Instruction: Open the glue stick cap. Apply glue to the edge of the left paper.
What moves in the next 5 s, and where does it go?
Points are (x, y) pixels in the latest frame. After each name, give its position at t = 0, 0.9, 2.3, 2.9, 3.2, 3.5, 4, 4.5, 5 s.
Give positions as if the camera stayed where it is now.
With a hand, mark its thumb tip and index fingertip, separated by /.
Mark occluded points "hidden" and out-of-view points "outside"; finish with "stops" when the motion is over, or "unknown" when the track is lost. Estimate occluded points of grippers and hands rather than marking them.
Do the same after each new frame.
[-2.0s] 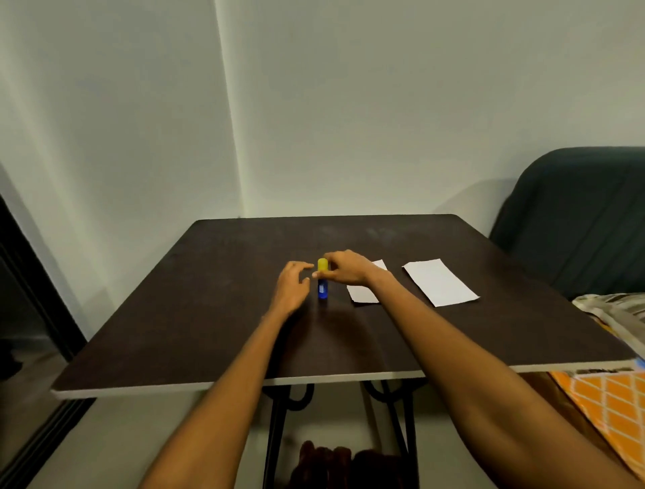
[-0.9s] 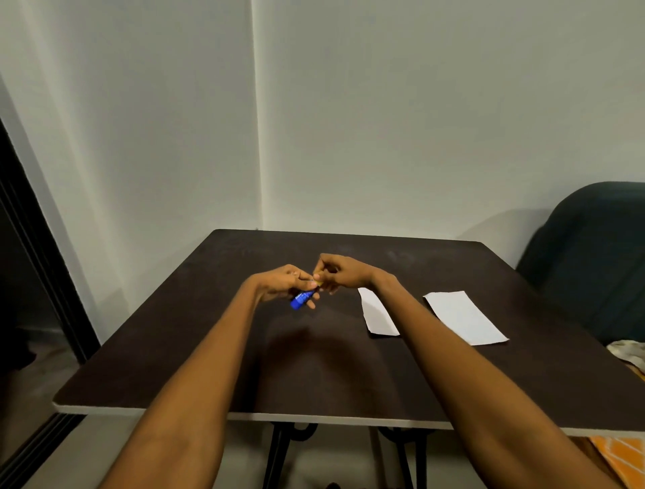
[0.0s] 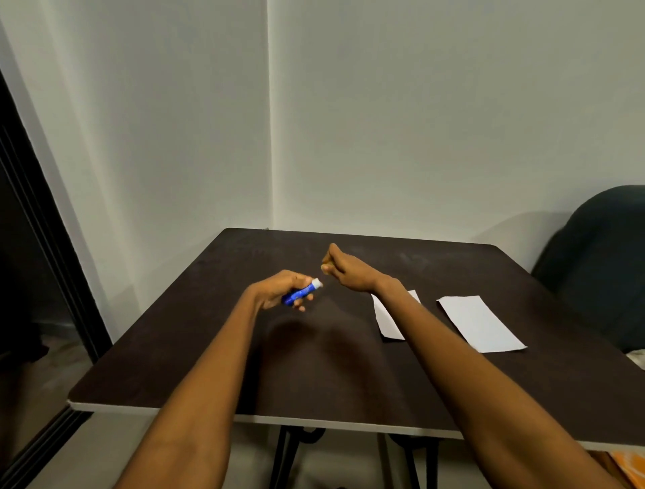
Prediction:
blue glue stick: (302, 292) (308, 284) (367, 288) (378, 286) (380, 287) (380, 291) (383, 294) (382, 294) (394, 297)
left hand: (310, 281)/(317, 286) (314, 280)/(309, 267) (372, 288)/(362, 262) (382, 282)/(373, 257) (386, 285)/(375, 258) (384, 288)/(374, 261) (386, 291)/(376, 265) (387, 290)/(378, 265) (397, 293)/(388, 268)
right hand: (324, 266)/(328, 265) (328, 295)/(331, 276) (371, 291)/(346, 296) (383, 291)/(371, 311) (389, 298)/(374, 306) (388, 303)/(369, 303) (393, 300)/(378, 324) (391, 304)/(375, 316) (406, 303)/(386, 322)

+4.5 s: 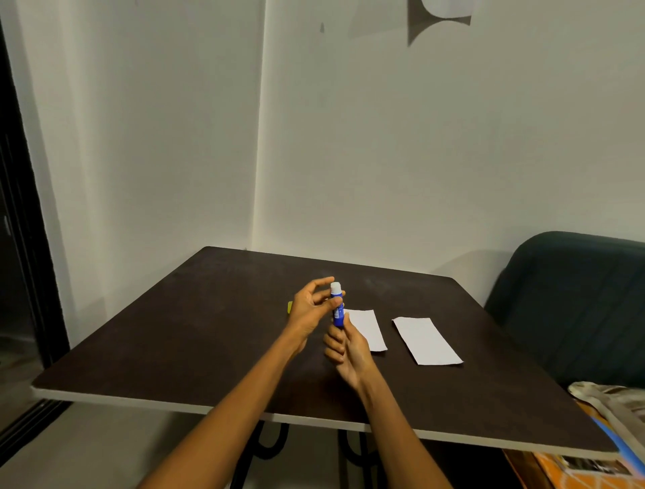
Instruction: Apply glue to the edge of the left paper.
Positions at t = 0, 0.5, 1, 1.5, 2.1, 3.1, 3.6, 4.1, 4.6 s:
blue glue stick: (338, 305) (348, 309) (366, 298) (363, 292) (341, 294) (378, 299) (381, 291) (362, 293) (365, 301)
white paper sheet: (366, 330) (366, 330) (366, 330) (366, 330) (348, 324) (355, 320) (355, 317) (361, 323) (361, 324)
left hand: (340, 300)/(335, 279) (349, 303)/(344, 282) (356, 306)/(350, 285) (342, 328)/(337, 310) (343, 329)/(337, 315) (343, 330)/(337, 314) (344, 312)/(342, 295) (358, 333)/(355, 316) (358, 333)/(351, 316)
right hand: (345, 314)/(330, 323) (358, 314)/(339, 329) (369, 305)/(363, 300) (364, 287)/(370, 286) (339, 288)/(346, 287) (374, 294)/(384, 290) (379, 287)/(387, 285) (359, 289)/(368, 286) (362, 296)/(371, 293)

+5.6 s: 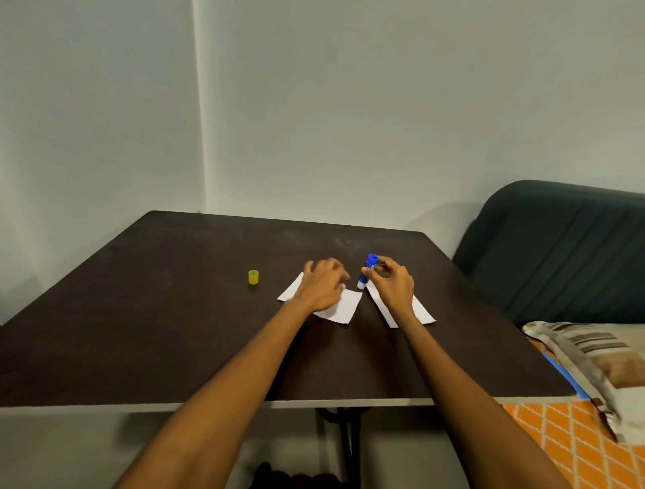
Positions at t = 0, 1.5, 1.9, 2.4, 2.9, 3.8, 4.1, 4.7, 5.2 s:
blue glue stick: (367, 271) (354, 280) (367, 287) (368, 280) (355, 272) (360, 290) (370, 303) (386, 312) (368, 286)
white paper sheet: (328, 301) (323, 302) (320, 306) (331, 312) (337, 314) (345, 314) (343, 313) (345, 312) (338, 312)
left hand: (342, 285)/(347, 276) (340, 311)/(334, 291) (342, 308)/(327, 293) (340, 301)/(343, 300) (342, 316)/(339, 296) (346, 313)/(333, 295) (347, 313)/(332, 295) (347, 314)/(331, 298) (340, 311)/(344, 314)
right hand: (362, 268)/(372, 261) (349, 277)/(358, 271) (363, 283)/(370, 274) (363, 276)/(373, 268) (350, 268)/(362, 262) (356, 284)/(368, 278) (367, 297)/(377, 290) (384, 305)/(390, 298) (374, 294)/(377, 296)

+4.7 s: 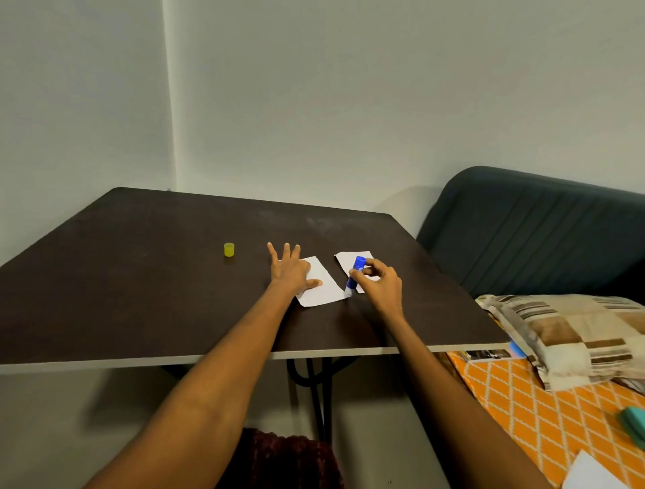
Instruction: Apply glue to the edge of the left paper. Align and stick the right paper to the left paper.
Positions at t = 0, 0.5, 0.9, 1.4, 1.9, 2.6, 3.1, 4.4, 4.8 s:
blue glue stick: (355, 276) (339, 253) (304, 235) (261, 232) stops
white paper sheet: (317, 282) (311, 281) (305, 285) (305, 285) (305, 285) (315, 286) (308, 283) (301, 283) (299, 268)
white paper sheet: (355, 264) (355, 264) (355, 264) (355, 264) (355, 264) (355, 264) (365, 269) (301, 230) (337, 210)
left hand: (320, 281)/(305, 269) (313, 278)/(317, 281) (283, 231)/(292, 231) (247, 224)/(255, 227) (250, 229)/(253, 231) (314, 261)/(310, 246) (292, 270)/(275, 254) (269, 263)/(265, 262) (276, 260)/(273, 262)
right hand: (353, 270)/(359, 265) (344, 261)/(347, 263) (301, 248)/(302, 237) (261, 246)/(265, 238) (261, 250)/(273, 229) (374, 275)/(397, 271) (389, 285)/(394, 283) (317, 261)/(314, 262) (341, 250)/(337, 248)

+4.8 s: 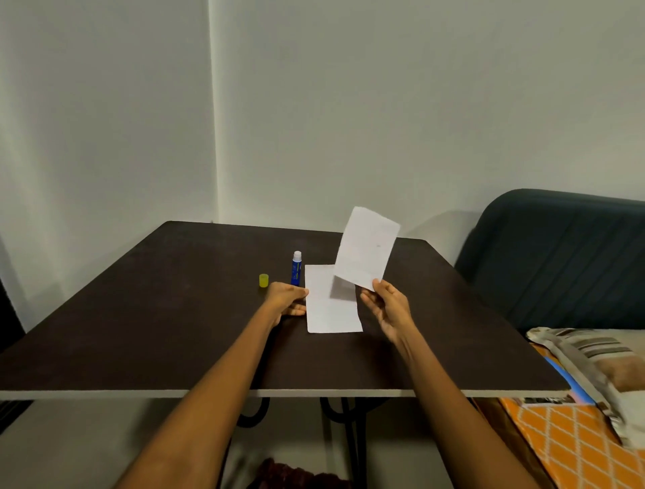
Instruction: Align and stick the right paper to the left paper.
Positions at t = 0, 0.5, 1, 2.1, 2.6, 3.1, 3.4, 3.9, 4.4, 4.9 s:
white paper sheet: (331, 299) (316, 304) (315, 279) (314, 331) (303, 299) (302, 295) (297, 302) hidden hidden hidden
white paper sheet: (366, 248) (343, 291) (337, 320) (313, 295) (335, 287) (330, 295) (322, 300) (322, 298) stops
left hand: (307, 292)/(305, 293) (303, 289)/(304, 290) (297, 293)/(305, 289) (298, 282)/(297, 281) (295, 280)/(295, 278) (295, 285)/(291, 279) stops
right hand: (372, 282)/(368, 280) (373, 298)/(361, 294) (346, 286)/(337, 295) (338, 292)/(338, 292) (360, 292)/(358, 295) (352, 291)/(347, 288) (344, 291)/(341, 289) (346, 288)/(344, 286) (347, 286)/(347, 284) (339, 292)/(340, 289)

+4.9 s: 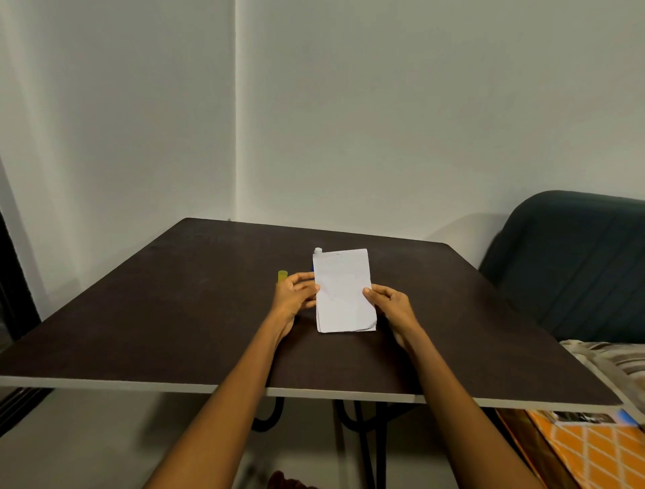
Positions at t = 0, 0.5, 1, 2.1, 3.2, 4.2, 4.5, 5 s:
white paper sheet: (344, 291) (340, 289) (343, 288) (343, 287) (344, 310) (341, 322) (342, 320) (345, 328)
left hand: (318, 286)/(316, 277) (314, 284)/(312, 274) (323, 285)/(320, 275) (330, 296)/(327, 288) (326, 285)/(327, 292) (312, 286)/(317, 288) (315, 283)/(319, 286) (320, 289)/(323, 289)
right hand: (362, 290)/(363, 288) (356, 297)/(366, 313) (358, 298)/(359, 307) (353, 297)/(353, 299) (362, 294)/(358, 308) (359, 292)/(354, 299) (361, 294)/(357, 306) (328, 294)/(333, 292)

